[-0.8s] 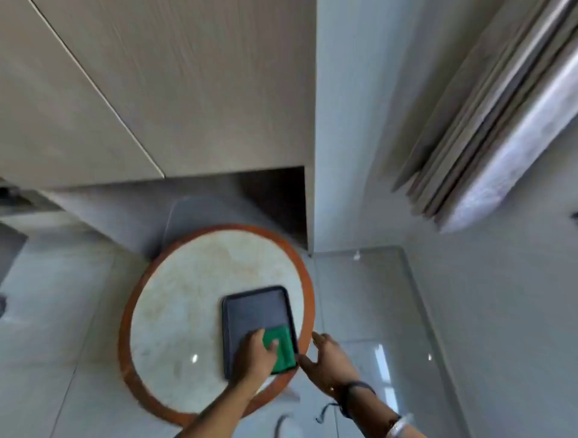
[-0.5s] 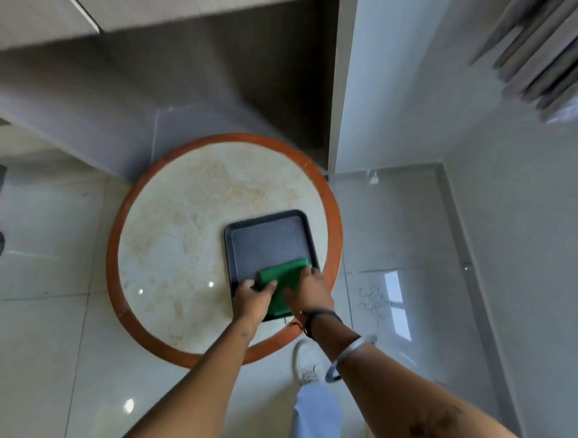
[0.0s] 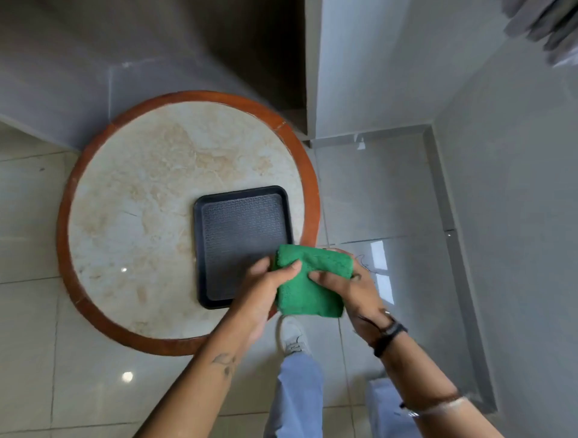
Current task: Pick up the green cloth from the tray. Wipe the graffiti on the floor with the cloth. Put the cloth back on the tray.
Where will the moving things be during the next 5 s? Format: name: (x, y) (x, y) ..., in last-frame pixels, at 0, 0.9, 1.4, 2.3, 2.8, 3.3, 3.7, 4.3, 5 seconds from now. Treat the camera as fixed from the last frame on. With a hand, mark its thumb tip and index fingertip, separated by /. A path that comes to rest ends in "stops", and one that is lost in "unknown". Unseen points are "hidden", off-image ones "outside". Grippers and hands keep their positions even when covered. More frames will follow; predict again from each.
folded green cloth: (312, 281) (363, 286) (361, 294) (345, 293) (346, 288) (339, 278) (376, 239) (400, 276) (295, 267)
left hand: (299, 265)/(301, 260) (331, 301)/(321, 264) (327, 300)/(320, 263) (323, 300)/(321, 263) (322, 301)/(320, 263) (322, 301)/(320, 263) (323, 302)/(320, 263) (346, 303)/(332, 278) (286, 270)/(283, 271)
right hand: (309, 274)/(315, 258) (352, 304)/(362, 287) (355, 314)/(361, 298) (351, 310)/(350, 294) (348, 312)/(345, 294) (350, 302)/(345, 285) (352, 259)/(361, 249) (392, 288)/(392, 286) (315, 283)/(316, 268)

